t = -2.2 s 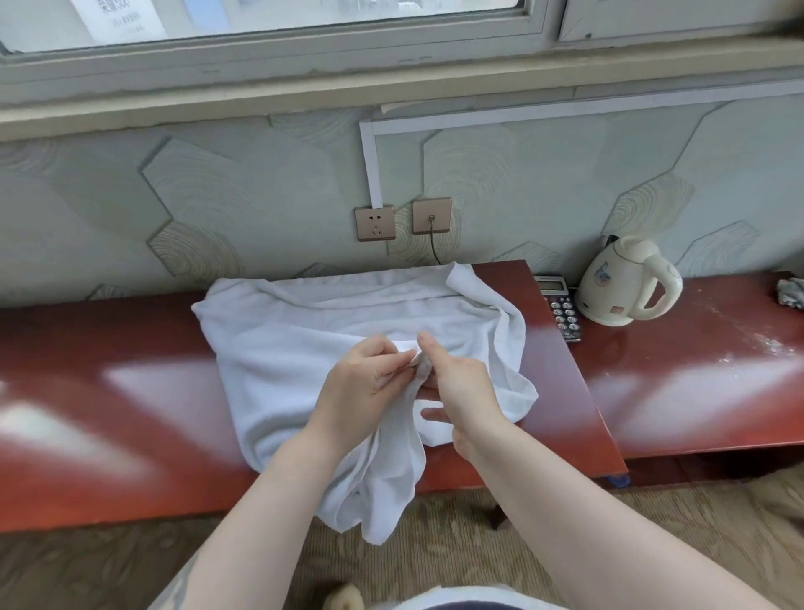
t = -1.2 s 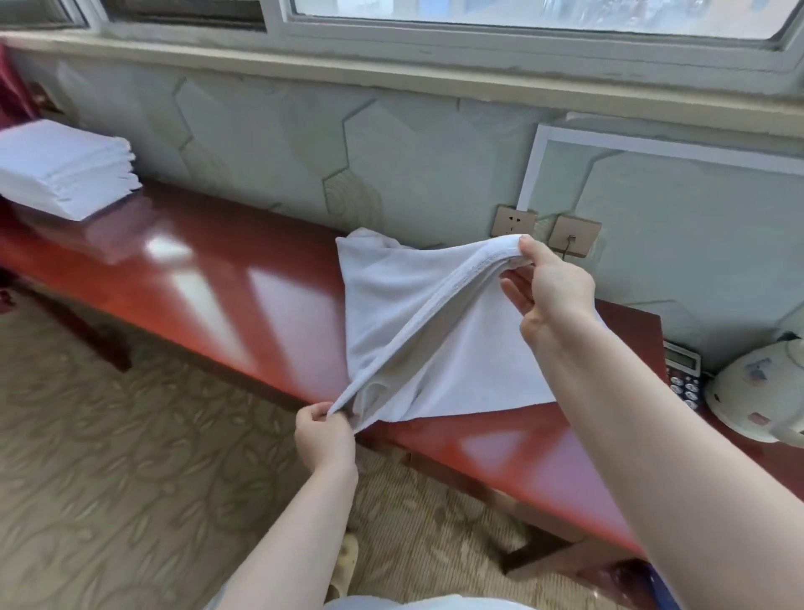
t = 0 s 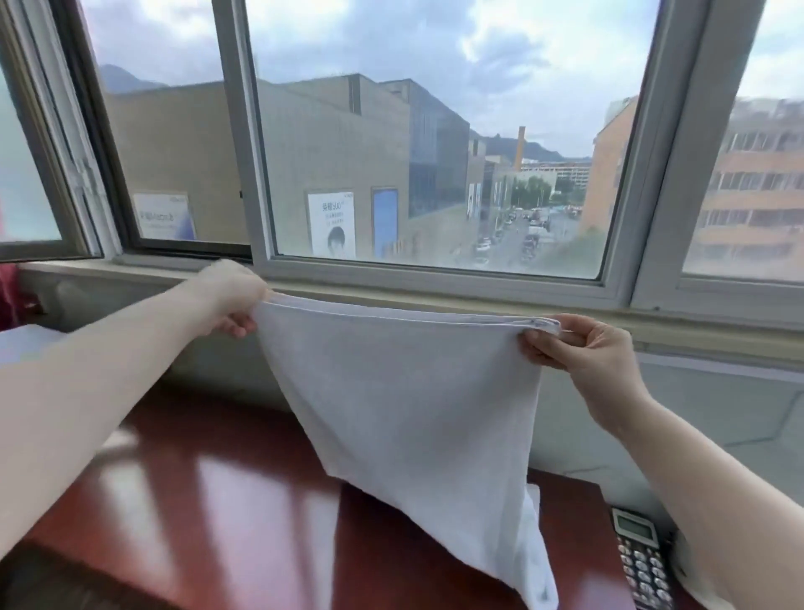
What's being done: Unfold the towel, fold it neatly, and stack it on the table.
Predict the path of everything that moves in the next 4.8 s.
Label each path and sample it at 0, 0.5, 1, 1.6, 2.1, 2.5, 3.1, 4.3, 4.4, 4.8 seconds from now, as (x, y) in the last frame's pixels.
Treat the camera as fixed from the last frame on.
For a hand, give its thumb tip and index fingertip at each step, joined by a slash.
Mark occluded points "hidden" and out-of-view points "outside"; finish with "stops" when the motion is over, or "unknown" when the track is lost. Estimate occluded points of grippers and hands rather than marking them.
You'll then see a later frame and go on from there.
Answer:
white towel: (421, 421) (378, 249) (325, 119) (306, 117) (262, 118) (260, 180) (270, 249) (271, 283) (297, 283) (357, 264)
left hand: (256, 305)/(272, 306) (179, 67)/(185, 50) (121, 31)/(136, 57) outside outside outside (89, 15)/(86, 1) (97, 74)/(72, 66) (131, 71)/(97, 61) (151, 142)/(127, 151)
right hand: (527, 337)/(530, 325) (538, 80)/(539, 99) outside outside outside outside outside (437, 99)/(433, 122) (472, 98)/(463, 115) (431, 33)/(423, 28)

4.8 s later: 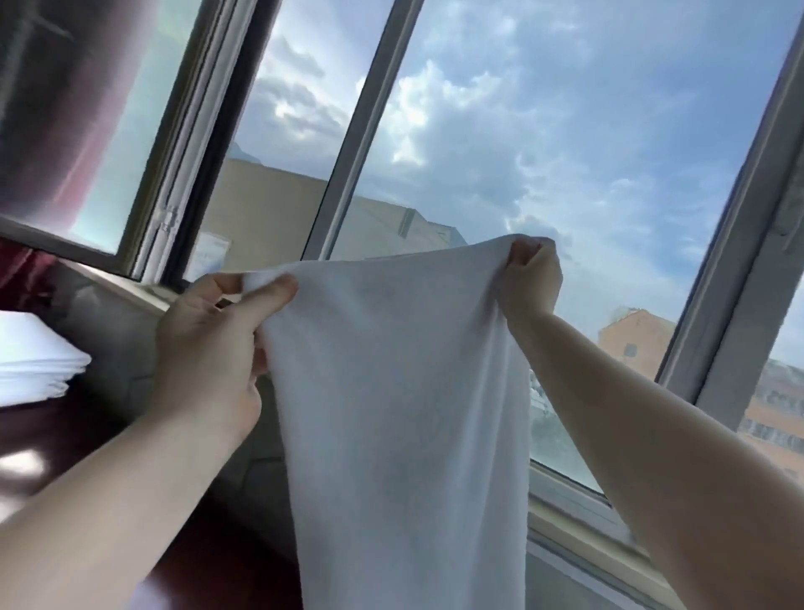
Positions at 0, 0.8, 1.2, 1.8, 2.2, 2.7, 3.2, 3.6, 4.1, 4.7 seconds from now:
white towel: (402, 428) outside (93, 581) (76, 537) (21, 523) (45, 500) (38, 503) (41, 515) (73, 500) (94, 554)
left hand: (290, 278)/(269, 280) outside outside outside outside (12, 469)/(34, 450) (15, 486)/(34, 471) (69, 562)/(108, 533) (165, 557)/(183, 561) (231, 578)/(231, 566)
right hand: (524, 254)/(518, 247) (203, 442)/(198, 447) (174, 430)/(167, 432) (131, 429)/(128, 426) (91, 426)/(94, 432) (28, 480)/(63, 464) (81, 578)/(128, 562) outside outside outside

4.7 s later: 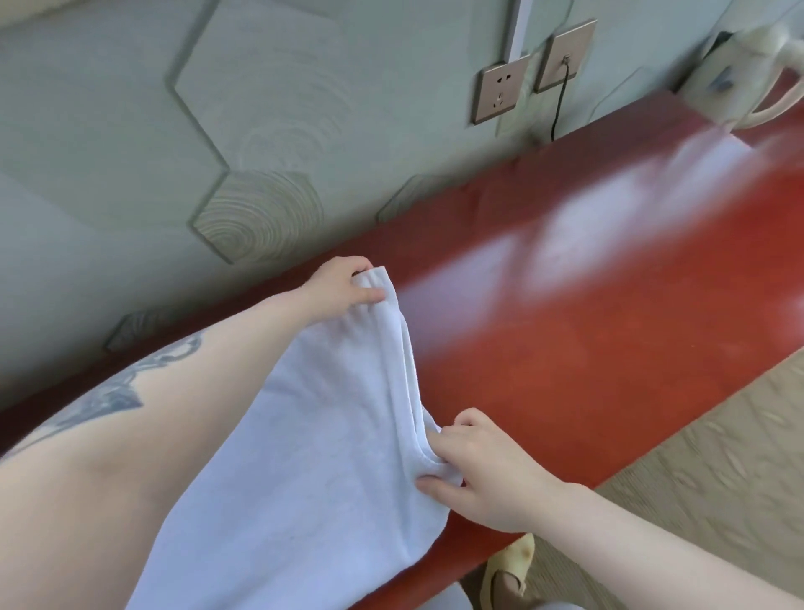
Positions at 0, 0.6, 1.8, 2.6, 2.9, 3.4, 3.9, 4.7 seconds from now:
white towel: (295, 472) (300, 453) (298, 443) (317, 446) (325, 444) (337, 447) (336, 450) (346, 449)
left hand: (383, 295)/(369, 292) (352, 261)/(365, 261) (386, 282)/(367, 289) (381, 273)/(367, 260) (372, 279)/(361, 280) (364, 260)/(357, 265) (383, 279)/(391, 283) (387, 288)/(379, 295)
right hand: (422, 472)/(460, 470) (437, 464)/(467, 465) (479, 460)/(496, 469) (500, 475)/(513, 476) (496, 488)/(512, 488) (494, 487)/(503, 479) (497, 512)/(509, 506) (509, 495)/(530, 497)

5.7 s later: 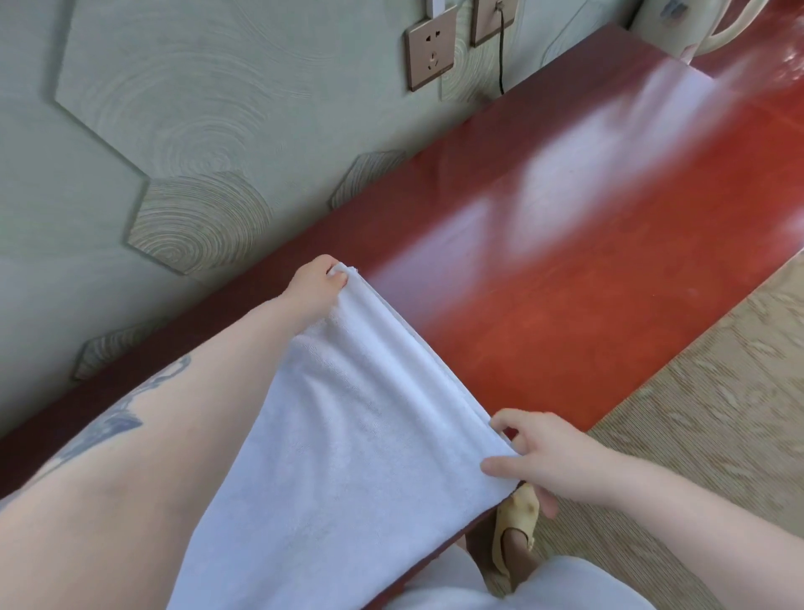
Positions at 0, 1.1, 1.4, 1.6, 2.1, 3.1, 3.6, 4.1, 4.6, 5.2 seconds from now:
white towel: (333, 459) (330, 450) (303, 444) (288, 466) outside hidden hidden hidden hidden hidden
left hand: (337, 273)/(341, 280) (359, 271)/(345, 272) (354, 271)/(345, 265) (322, 254)/(311, 251) unknown
right hand: (479, 468)/(505, 461) (498, 438)/(520, 441) (498, 460)/(519, 456) (502, 468)/(527, 465) outside unknown

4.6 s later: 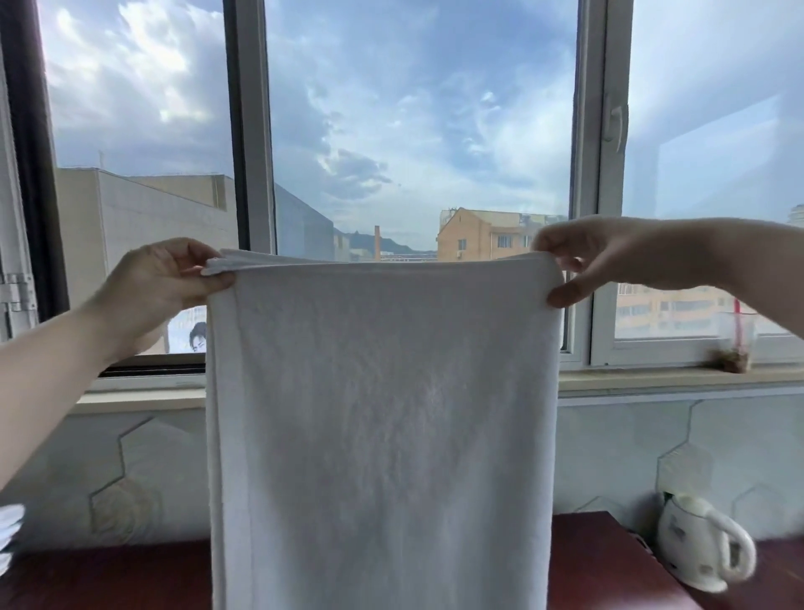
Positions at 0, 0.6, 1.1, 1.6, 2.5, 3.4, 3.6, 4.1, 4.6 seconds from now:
white towel: (383, 438) (386, 421) (425, 417) (486, 380) (284, 603) outside outside outside outside
left hand: (228, 281)/(227, 268) (264, 254)/(276, 246) (305, 275)/(307, 263) (373, 351)/(368, 338) outside outside outside outside/(282, 601) outside/(380, 587)
right hand: (550, 309)/(547, 287) (528, 276)/(553, 256) (532, 264)/(526, 249) (483, 234)/(468, 229) (236, 479)/(219, 485) outside/(179, 596) outside/(232, 607) outside outside

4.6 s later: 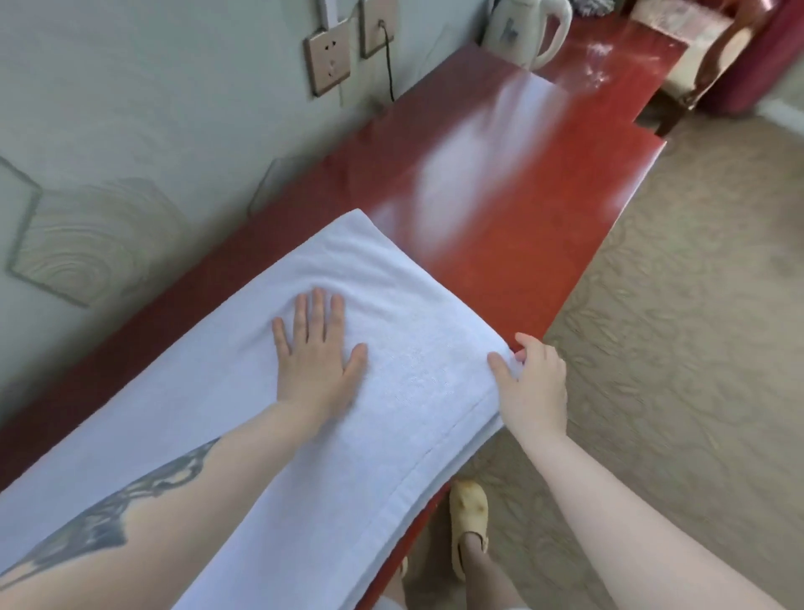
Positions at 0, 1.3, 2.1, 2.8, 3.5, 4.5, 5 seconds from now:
white towel: (270, 440) (390, 367) (403, 313) (399, 326) (331, 410) (356, 405) (358, 402)
left hand: (355, 341)/(328, 293) (480, 281)/(470, 238) (434, 153)/(433, 122) (394, 137)/(409, 137) (235, 274)/(274, 276) (398, 293)/(398, 250) (375, 321)/(374, 274)
right hand: (494, 351)/(517, 337) (490, 302)/(498, 263) (563, 232)/(577, 220) (581, 252)/(598, 237) (513, 441)/(480, 429) (425, 344)/(449, 298) (374, 393)/(411, 331)

